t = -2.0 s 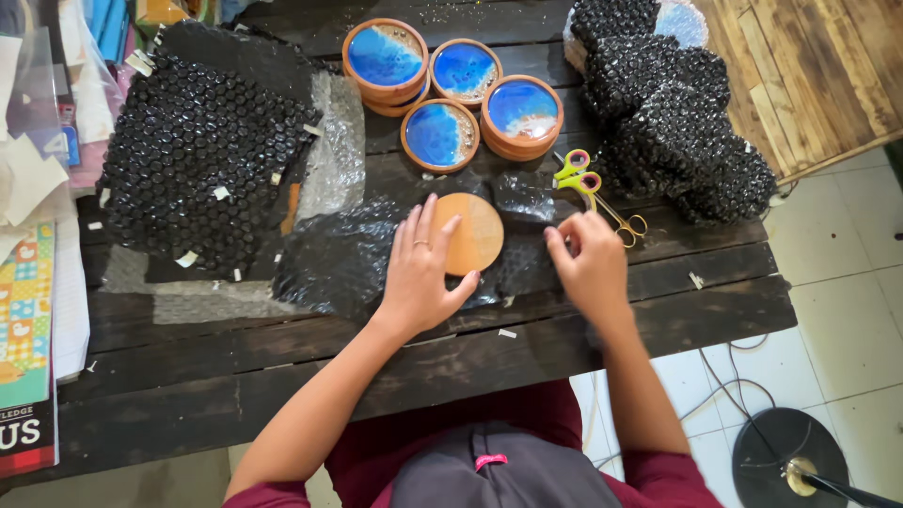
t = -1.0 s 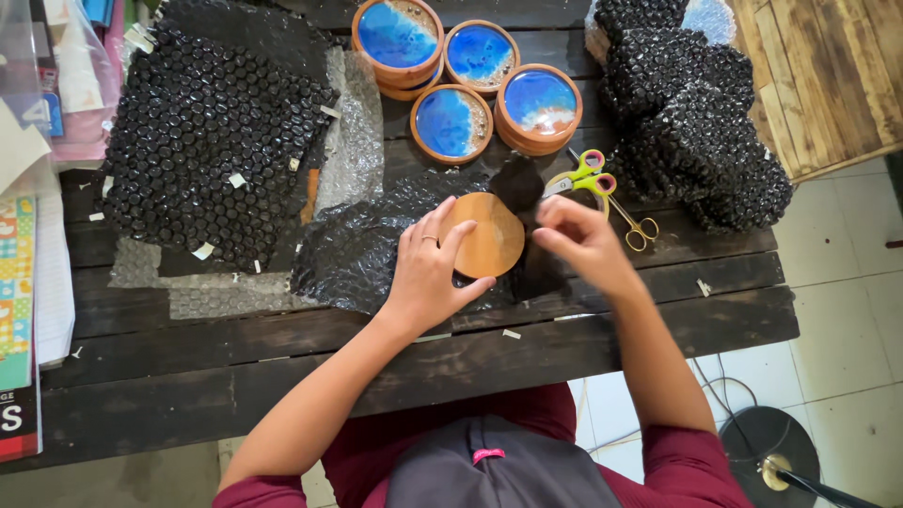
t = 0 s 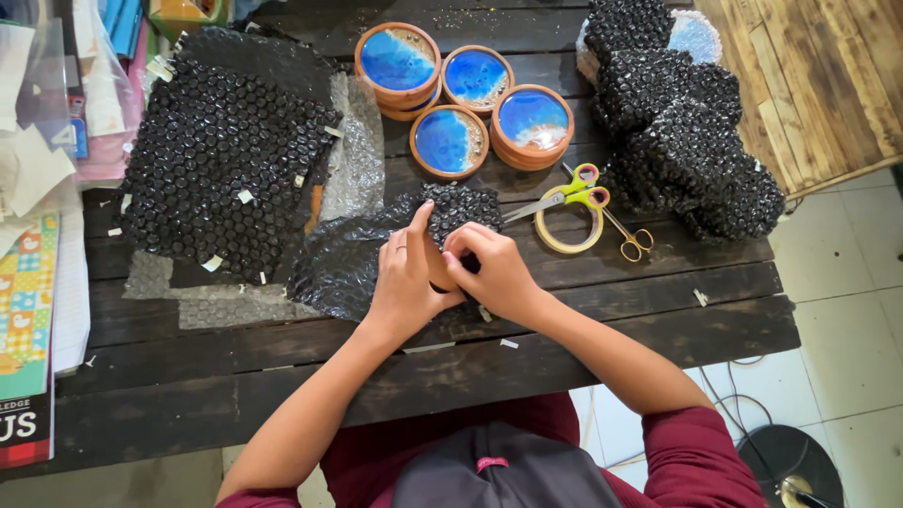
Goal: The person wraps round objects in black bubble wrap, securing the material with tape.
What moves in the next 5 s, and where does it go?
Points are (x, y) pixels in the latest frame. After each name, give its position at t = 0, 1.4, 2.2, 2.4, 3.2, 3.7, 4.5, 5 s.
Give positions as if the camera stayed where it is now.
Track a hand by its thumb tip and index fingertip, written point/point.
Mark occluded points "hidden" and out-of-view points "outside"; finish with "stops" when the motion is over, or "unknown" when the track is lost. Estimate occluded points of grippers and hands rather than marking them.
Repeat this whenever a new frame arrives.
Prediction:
round wooden coaster: (451, 257) (435, 256) (430, 258) (424, 256) hidden hidden hidden hidden
left hand: (461, 295)/(426, 205) (427, 266)/(431, 238) (427, 267)/(428, 219) (426, 269)/(413, 206) (420, 267)/(430, 213) (421, 270)/(436, 238) (422, 269)/(433, 242) (424, 271)/(436, 223)
right hand: (444, 252)/(454, 260) (486, 254)/(503, 246) (457, 231)/(445, 215) (457, 211)/(421, 199) (465, 214)/(472, 202) (464, 229)/(452, 207) (460, 227)/(473, 207) (448, 253)/(466, 212)

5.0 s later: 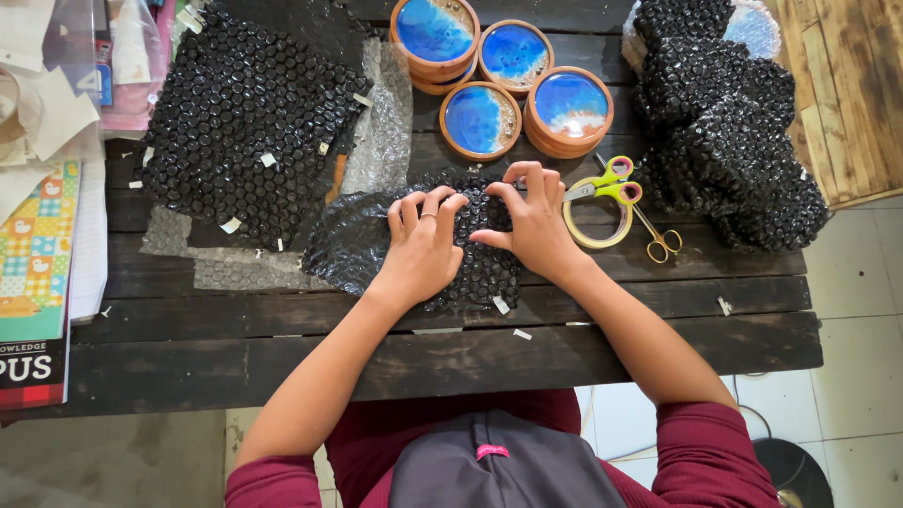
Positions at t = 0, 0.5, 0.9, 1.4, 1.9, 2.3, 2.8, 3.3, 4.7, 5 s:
small white tape piece: hidden hidden (475, 170) (479, 189) (475, 197) stops
left hand: (445, 250)/(462, 201) (448, 251)/(463, 199) (447, 251)/(460, 195) (446, 247)/(457, 199) (445, 249)/(467, 190) (442, 244)/(462, 200) (447, 241)/(469, 184) (448, 244)/(466, 186) (483, 297)/(475, 290) (483, 299)/(471, 291)
right hand: (471, 234)/(494, 193) (498, 176)/(501, 172) (485, 183)/(495, 178) (488, 196)/(493, 198) (479, 206)/(480, 200) (478, 225)/(476, 220) (495, 231)/(480, 209) (499, 216)/(475, 214) (502, 308)/(503, 306) (503, 302)/(506, 302)

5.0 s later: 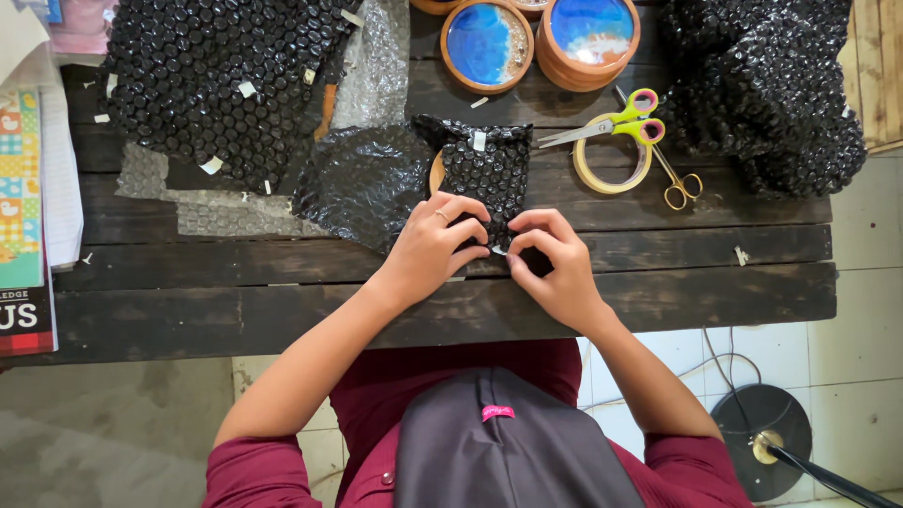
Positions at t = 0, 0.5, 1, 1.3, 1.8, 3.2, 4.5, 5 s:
small white tape piece: (499, 253) (501, 253) (501, 249) (506, 246) (543, 230) (503, 245) (509, 226) (500, 191)
left hand: (490, 248)/(478, 240) (490, 245)/(488, 247) (488, 243)/(486, 247) (485, 244)/(482, 249) (481, 243)/(478, 249) (487, 242)/(469, 240) (477, 227)/(478, 221) (477, 229)/(479, 223)
right hand: (512, 251)/(515, 251) (509, 252)/(513, 250) (509, 244)/(513, 249) (515, 241)/(518, 246) (556, 227)/(555, 239) (508, 240)/(511, 247) (517, 221)/(522, 228) (508, 193)/(509, 191)

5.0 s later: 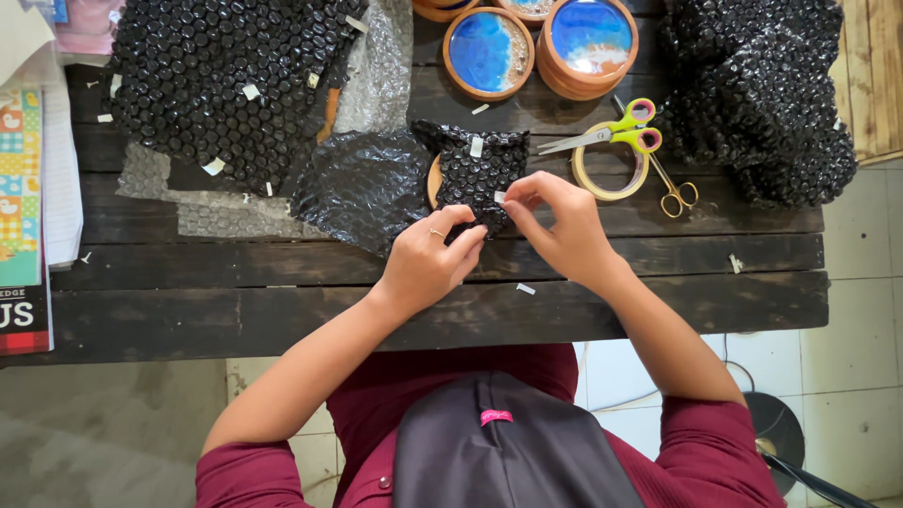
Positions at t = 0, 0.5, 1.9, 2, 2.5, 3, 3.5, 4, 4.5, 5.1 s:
black bubble wrap strip: (416, 186) (413, 187) (427, 188) (431, 192) (426, 198) (416, 194) (436, 207) (500, 275) stops
green-handled scissors: (614, 133) (614, 133) (614, 133) (614, 133) (614, 133) (614, 133) (604, 136) (647, 118) (683, 220) (672, 196)
small white tape piece: (499, 198) hidden hidden hidden (489, 213) stops
left hand: (476, 235)/(479, 229) (475, 234)/(476, 225) (477, 240)/(471, 232) (475, 240)/(473, 232) (477, 240)/(475, 229) (476, 243)/(473, 231) (481, 244)/(483, 225) (531, 175)/(548, 162) (562, 170)/(559, 159) (605, 165)/(593, 157)
right hand: (507, 200)/(508, 198) (497, 201)/(502, 201) (491, 238)/(485, 222) (500, 235)/(491, 220) (521, 226)/(492, 215) (515, 225)/(495, 220) (643, 138)/(627, 121) (646, 143)/(648, 121) (642, 241)/(657, 187) (601, 202)/(645, 185)

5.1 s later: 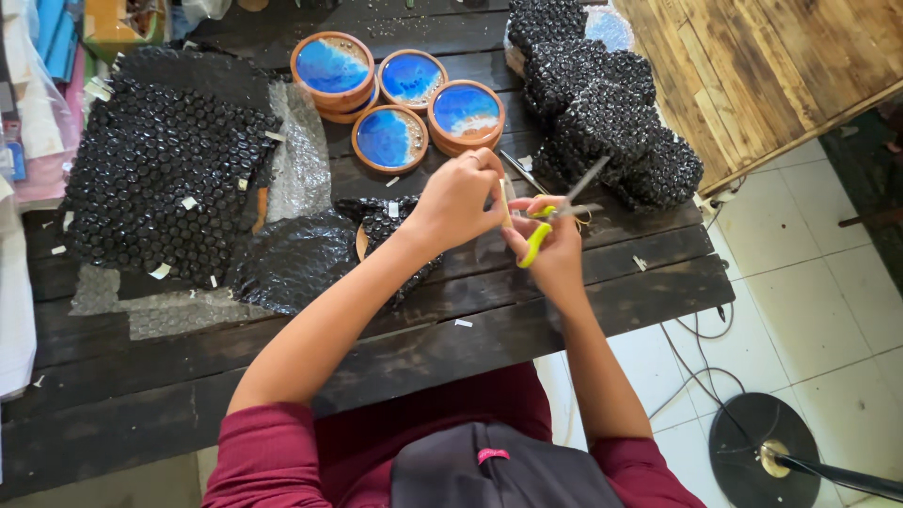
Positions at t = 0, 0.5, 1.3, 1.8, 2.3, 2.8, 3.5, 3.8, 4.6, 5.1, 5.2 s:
green-handled scissors: (553, 216) (550, 216) (550, 225) (555, 216) (532, 215) (515, 206) (370, 203) (346, 212) (364, 210) (412, 195) (438, 198)
roll of tape: (505, 205) (497, 204) (480, 222) (479, 230) (482, 234) (471, 233) (329, 249) (301, 266) (307, 261) (354, 200) (372, 196)
left hand: (500, 204)/(489, 200) (494, 183)/(484, 174) (487, 191)/(483, 185) (485, 207)/(482, 198) (486, 202)/(486, 201) (470, 195)/(468, 193) (313, 208)/(311, 210) (284, 221)/(286, 222) (295, 219)/(297, 221) (363, 174)/(364, 172) (399, 169)/(400, 167)
right hand: (499, 233)/(530, 212) (496, 228)/(523, 211) (528, 268)/(539, 226) (569, 250)/(568, 213) (552, 238)/(542, 213) (542, 228)/(526, 204) (395, 227)/(381, 194) (383, 217)/(358, 205) (387, 226)/(389, 206) (424, 240)/(432, 176) (447, 246)/(461, 186)

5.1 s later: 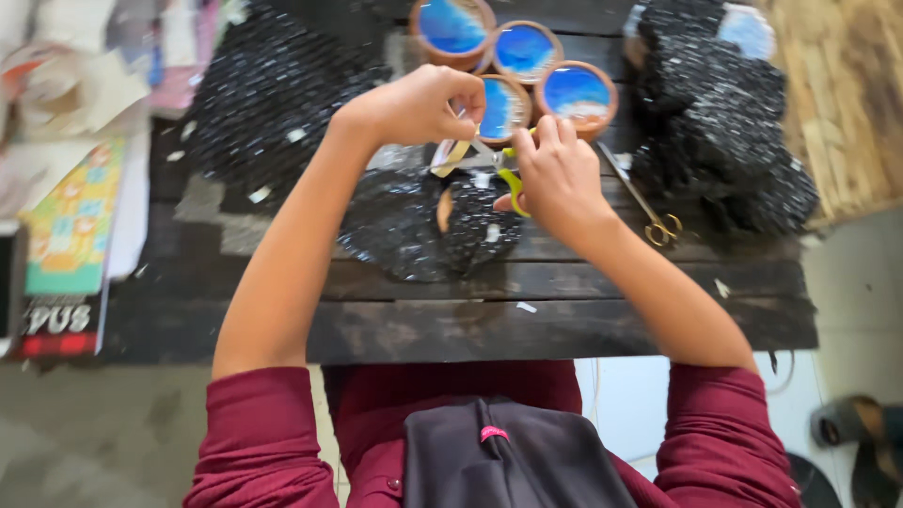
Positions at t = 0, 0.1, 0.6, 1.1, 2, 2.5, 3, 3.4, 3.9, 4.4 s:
black bubble wrap strip: (427, 226) (427, 226) (427, 226) (427, 226) (427, 226) (427, 226) (426, 208) stops
green-handled scissors: (501, 164) (525, 172) (618, 243) (618, 226) stops
roll of tape: (450, 155) (466, 156) (559, 181) (563, 170) stops
small cream tape piece: hidden hidden hidden hidden (455, 186) (494, 166) (490, 193) (487, 246) (482, 238) (484, 237)
left hand: (467, 130)/(468, 129) (501, 133)/(502, 131) (605, 172)/(604, 166) (531, 172)/(531, 163) (443, 176)/(443, 184) (457, 204)/(472, 183) (476, 273)/(474, 222) (466, 286)/(471, 221) (442, 273)/(432, 255) (436, 259)/(436, 253)
right hand: (501, 211)/(527, 147) (523, 223)/(553, 164) (624, 275)/(642, 262) (605, 235)/(619, 218) (466, 181)/(473, 183) (500, 163)/(500, 166) (496, 187)/(500, 193) (493, 243)/(497, 243) (489, 233)/(492, 237) (490, 229)/(490, 233)

